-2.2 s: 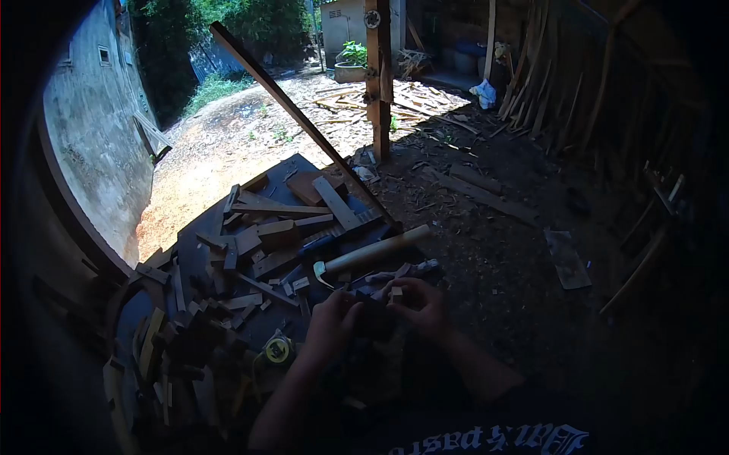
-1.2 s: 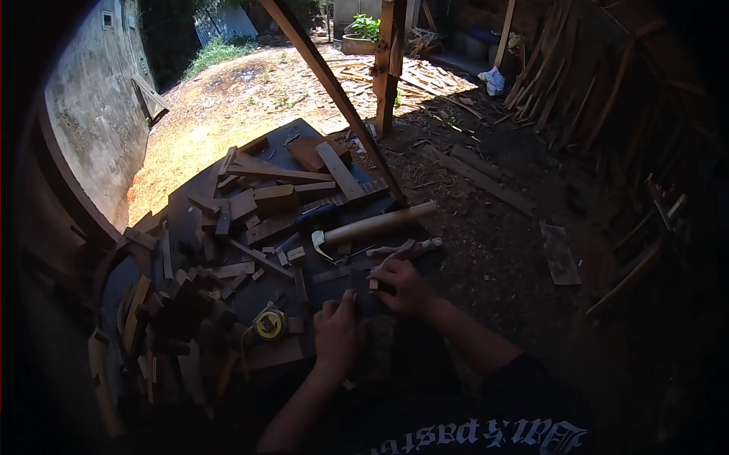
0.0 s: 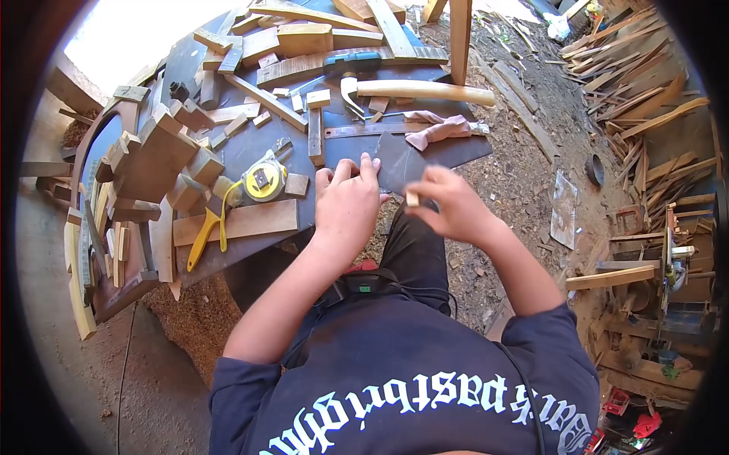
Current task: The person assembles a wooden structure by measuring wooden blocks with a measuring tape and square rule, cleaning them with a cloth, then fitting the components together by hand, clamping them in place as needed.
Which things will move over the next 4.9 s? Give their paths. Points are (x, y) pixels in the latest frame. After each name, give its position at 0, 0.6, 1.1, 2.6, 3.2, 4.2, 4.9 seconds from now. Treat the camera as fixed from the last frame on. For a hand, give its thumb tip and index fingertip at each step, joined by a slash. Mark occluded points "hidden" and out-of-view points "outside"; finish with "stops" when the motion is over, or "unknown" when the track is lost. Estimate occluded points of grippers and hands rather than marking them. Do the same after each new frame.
small pale wooden block: (412, 198) (449, 159) (403, 175) (390, 182) (389, 182) (395, 155) (384, 184)
dark sandpaper sheet: (396, 164) (409, 154) (409, 154) hidden hidden hidden hidden
left hand: (381, 198)/(371, 161) (425, 211)/(418, 168) (383, 201)/(384, 177) (378, 211)/(370, 170) stops
right hand: (412, 208)/(408, 190) (456, 159)/(441, 140) (402, 187)/(406, 167) (387, 197)/(394, 176) (388, 190)/(396, 168) (392, 170)/(401, 150) (386, 192)/(390, 172)

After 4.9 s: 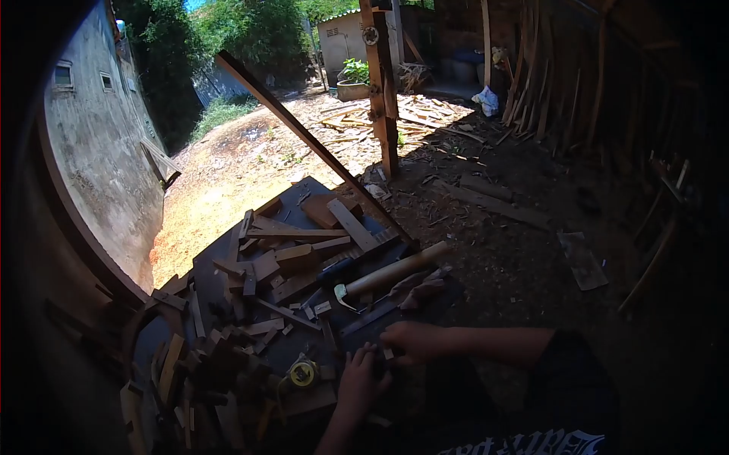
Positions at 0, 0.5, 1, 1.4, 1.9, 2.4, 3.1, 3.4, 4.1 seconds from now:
small pale wooden block: (388, 354) (384, 347) (388, 320) (387, 354) (389, 340) (390, 325) (391, 333) (398, 334) (393, 353)
right hand: (392, 359)/(389, 344) (391, 354)/(384, 339) (389, 335)/(392, 320) (391, 357)/(390, 342) (394, 353)/(389, 337) (392, 339)/(391, 329) (395, 344)/(388, 339) (404, 346)/(398, 340) (398, 367)/(399, 357)

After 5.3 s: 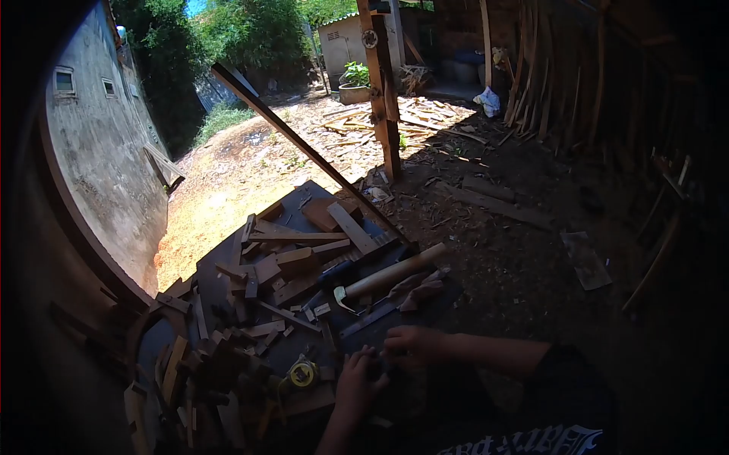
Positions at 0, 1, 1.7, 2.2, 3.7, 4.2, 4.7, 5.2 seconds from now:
small pale wooden block: (386, 355) (388, 330) (388, 338) (386, 335) (376, 338) (398, 353) (385, 377) (370, 390)
left hand: (385, 377)/(377, 363) (385, 376)/(376, 361) (385, 375)/(375, 357) (382, 375)/(374, 363) (382, 374)/(370, 360) (379, 367)/(372, 346) (391, 387)/(377, 367) (376, 398)/(359, 378)
right hand: (392, 358)/(389, 348) (390, 340)/(386, 329) (394, 349)/(390, 339) (383, 335)/(382, 329) (378, 345)/(378, 337) (402, 352)/(394, 343) (387, 378)/(377, 369) (370, 391)/(361, 377)

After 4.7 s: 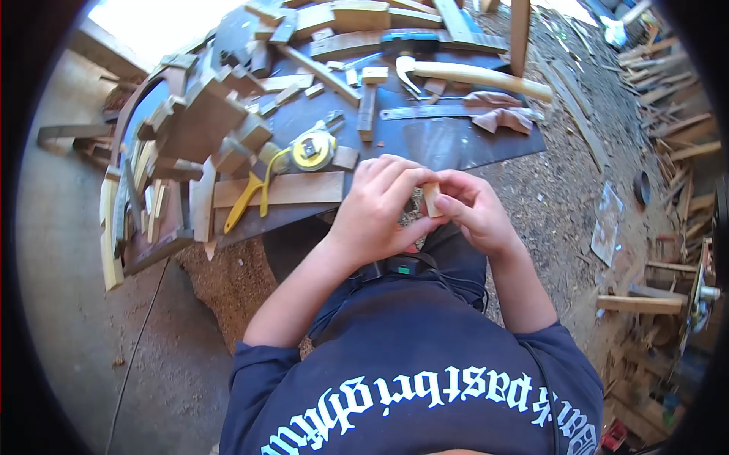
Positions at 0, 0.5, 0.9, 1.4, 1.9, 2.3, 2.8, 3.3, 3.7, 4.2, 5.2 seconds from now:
small pale wooden block: (432, 199) (402, 208) (400, 182) (435, 150) (404, 133) (400, 133) (394, 131) (401, 128) (398, 123) (408, 127) (186, 99)
dark wooden strip with pale end block: (368, 105) (368, 105) (368, 105) (368, 105) (382, 117) (381, 117) (381, 118) (377, 117) (377, 121) (392, 123) (196, 134)
left hand: (431, 217)/(431, 179) (404, 223)/(401, 184) (399, 207)/(385, 155) (373, 134)/(356, 106) (396, 153)/(389, 127) (394, 155)/(383, 126) (388, 154)/(380, 128) (388, 160)/(376, 113) (387, 158)/(380, 118) (373, 122)/(350, 80) (168, 164)/(149, 157)
right hand: (435, 201)/(421, 181) (402, 209)/(394, 183) (408, 196)/(405, 173) (443, 163)/(444, 144) (422, 139)/(409, 128) (409, 145)/(404, 129) (399, 146)/(390, 128) (401, 146)/(396, 130) (401, 144)/(398, 128) (405, 143)/(407, 131) (203, 106)/(185, 102)

